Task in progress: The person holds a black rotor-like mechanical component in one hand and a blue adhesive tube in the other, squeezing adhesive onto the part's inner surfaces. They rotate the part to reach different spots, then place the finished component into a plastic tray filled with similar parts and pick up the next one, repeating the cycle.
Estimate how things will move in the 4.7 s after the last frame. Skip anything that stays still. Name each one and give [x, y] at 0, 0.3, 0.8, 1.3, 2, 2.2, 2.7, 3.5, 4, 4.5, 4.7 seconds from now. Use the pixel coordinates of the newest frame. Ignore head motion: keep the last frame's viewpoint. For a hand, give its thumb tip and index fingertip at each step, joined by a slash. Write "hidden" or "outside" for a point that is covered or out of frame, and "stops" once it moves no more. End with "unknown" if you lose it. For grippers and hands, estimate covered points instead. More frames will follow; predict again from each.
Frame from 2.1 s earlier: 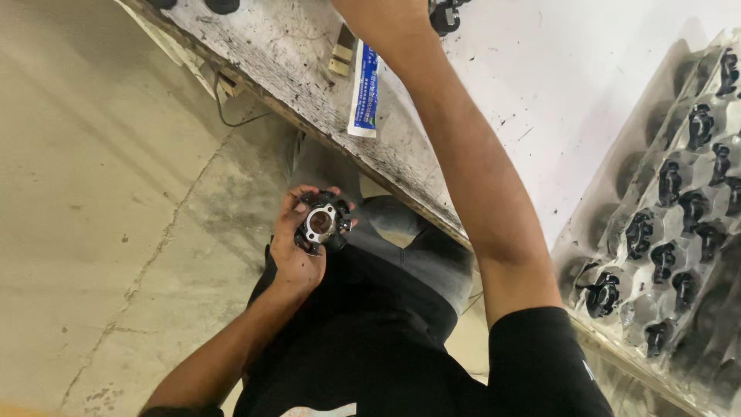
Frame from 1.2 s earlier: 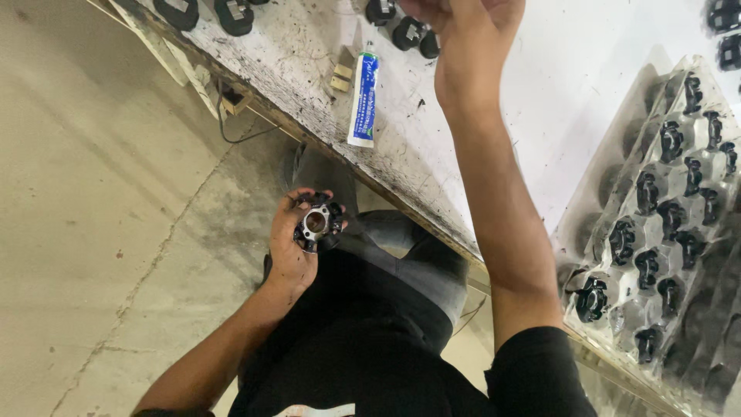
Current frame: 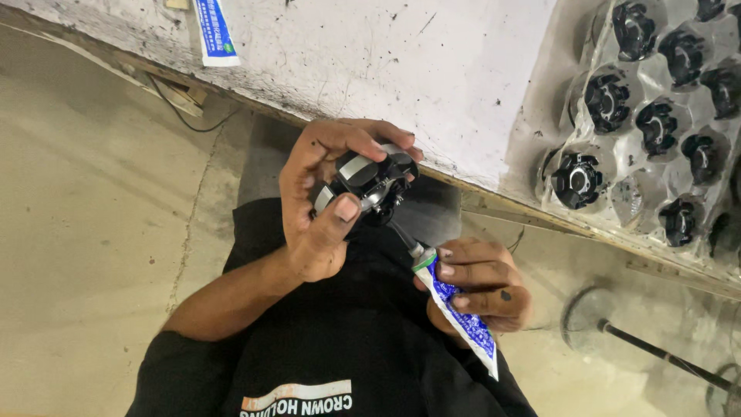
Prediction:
blue adhesive tube: [460, 310] [450, 307] [445, 312] [456, 308] [458, 296] [464, 292] [479, 303] [497, 285] [476, 257] [475, 252] [460, 240]
black rotor with metal hub: [368, 185] [371, 188] [369, 195] [370, 190] [382, 195] [384, 194] [379, 189] [533, 165] [621, 202] [610, 203] [610, 203]
left hand: [355, 202]/[374, 160] [363, 202]/[379, 160] [362, 208]/[377, 168] [323, 166]/[373, 150] [345, 165]/[392, 154] [352, 163]/[396, 152] [352, 157]/[396, 150] [588, 143]/[593, 153] [691, 190]/[673, 189] [447, 294]/[442, 289] [317, 186]/[292, 191]
right hand: [427, 292]/[457, 292] [427, 301]/[455, 293] [427, 314]/[450, 300] [427, 277]/[471, 294] [421, 262]/[456, 285] [428, 262]/[461, 285] [443, 263]/[486, 277] [477, 267]/[497, 279] [460, 247]/[473, 250] [458, 243]/[469, 247] [445, 231]/[454, 235]

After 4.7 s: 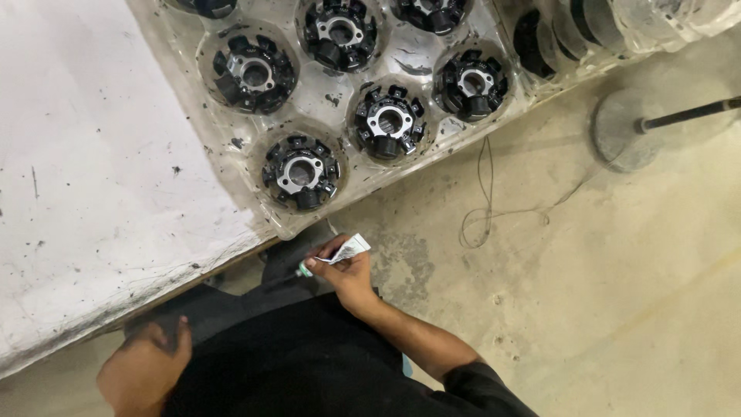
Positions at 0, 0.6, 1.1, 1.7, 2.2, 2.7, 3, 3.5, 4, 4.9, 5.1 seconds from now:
blue adhesive tube: [336, 255] [307, 246] [308, 244] [305, 258] [302, 250] [308, 250] [311, 262] [340, 233] hidden hidden hidden
black rotor with metal hub: [203, 6] [203, 6] [203, 6] [203, 6] [203, 6] [203, 6] [203, 6] [203, 6] [203, 6] outside outside
left hand: [184, 324]/[165, 349] [160, 303]/[136, 290] [158, 311]/[156, 297] [192, 328]/[165, 348] [98, 313]/[87, 348] [82, 305]/[83, 333] [86, 308]/[85, 337] [91, 261]/[75, 284] outside [196, 25]/outside [165, 28]/[148, 14]
right hand: [312, 263]/[325, 256] [282, 254]/[295, 248] [284, 253]/[296, 246] [281, 263]/[293, 260] [276, 253]/[288, 251] [282, 255]/[292, 252] [286, 259]/[300, 261] [309, 231]/[313, 220] [296, 224]/[309, 200] [306, 207]/[312, 185] [307, 198]/[309, 178]

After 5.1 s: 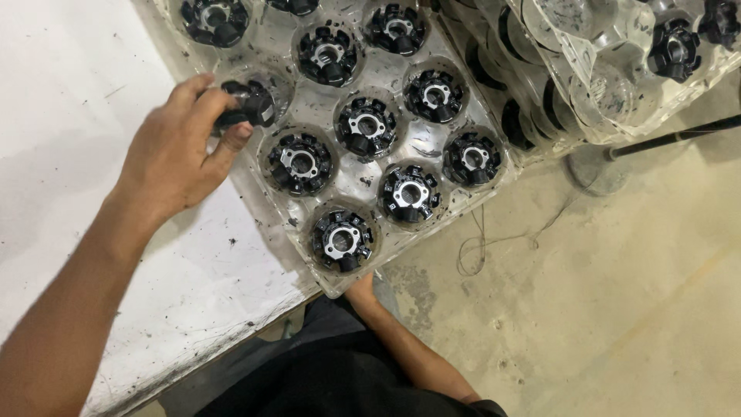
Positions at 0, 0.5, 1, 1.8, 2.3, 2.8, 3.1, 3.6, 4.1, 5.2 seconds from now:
blue adhesive tube: hidden hidden hidden [357, 304] [347, 332] [309, 372] [296, 387] [282, 402] [274, 414] [241, 330]
black rotor with metal hub: [241, 104] [134, 262] [126, 283] [90, 337] [114, 348] [141, 347] [143, 353] [166, 355] [178, 353] hidden
left hand: [251, 132]/[229, 117] [83, 292]/[126, 241] [108, 302]/[108, 263] [18, 361]/[47, 291] [41, 359]/[92, 301] [90, 340]/[141, 305] [92, 348]/[147, 311] [115, 356]/[168, 335] [132, 352]/[177, 331] unknown
right hand: [337, 246]/[336, 226] [318, 254]/[336, 228] [324, 249]/[330, 238] [332, 307]/[347, 303] [317, 332]/[351, 325] [273, 360]/[314, 360] [263, 381]/[299, 377] [261, 406]/[289, 391] [239, 409]/[276, 404] [225, 328]/[239, 325]

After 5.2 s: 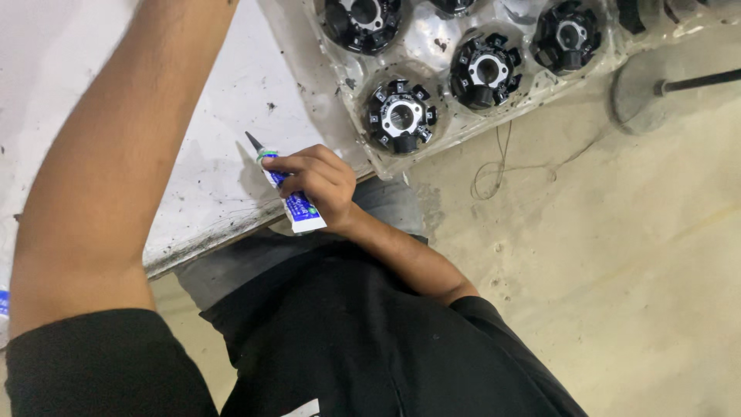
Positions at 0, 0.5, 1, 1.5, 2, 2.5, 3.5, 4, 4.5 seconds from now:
blue adhesive tube: [291, 195] [284, 196] [275, 196] [275, 198] [284, 193] [295, 188] [356, 255] [344, 260] [343, 252]
black rotor with metal hub: hidden hidden outside outside [142, 132] [129, 178] [167, 199] [188, 199] [182, 190]
right hand: [273, 190]/[289, 189] [274, 191]/[283, 188] [267, 194]/[276, 193] [268, 191]/[275, 192] [273, 195]/[283, 187] [277, 183]/[291, 182] [307, 233]/[354, 247] [301, 237]/[342, 254] [296, 231]/[338, 246]

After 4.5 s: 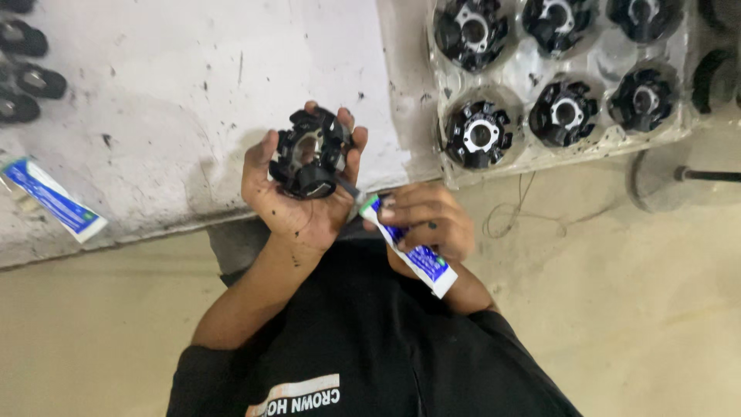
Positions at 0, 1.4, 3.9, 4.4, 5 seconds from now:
blue adhesive tube: [409, 247] [390, 160] [370, 174] stops
black rotor with metal hub: [310, 152] [252, 138] hidden hidden hidden
left hand: [267, 135]/[309, 109] [219, 126]/[244, 102] unknown
right hand: [368, 217]/[407, 240] [364, 141]/[389, 155] [354, 173]/[370, 173] stops

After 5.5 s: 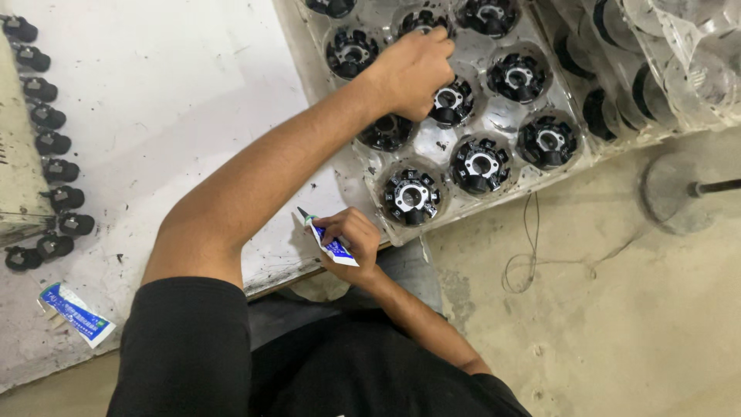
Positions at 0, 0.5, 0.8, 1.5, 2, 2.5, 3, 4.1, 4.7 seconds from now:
blue adhesive tube: [331, 243] [331, 243] [331, 243] [331, 241] [336, 246] [334, 240] [350, 238] [353, 324] [345, 331]
black rotor with metal hub: [449, 100] [449, 100] [449, 100] [452, 99] [392, 154] [224, 198] [215, 231] [243, 261] [248, 265]
left hand: [423, 97]/[427, 88] [430, 108]/[430, 91] [435, 114]/[434, 95] [466, 125]/[451, 97] [376, 137]/[400, 155] [200, 206]/[225, 160] [197, 231]/[209, 202] [218, 250]/[262, 231] [229, 253]/[267, 231]
right hand: [318, 237]/[329, 239] [317, 234]/[327, 238] [318, 235]/[329, 239] [317, 232]/[328, 237] [319, 231]/[331, 236] [313, 228]/[331, 235] [326, 224]/[348, 234] [312, 305]/[348, 318] [315, 310]/[338, 321]

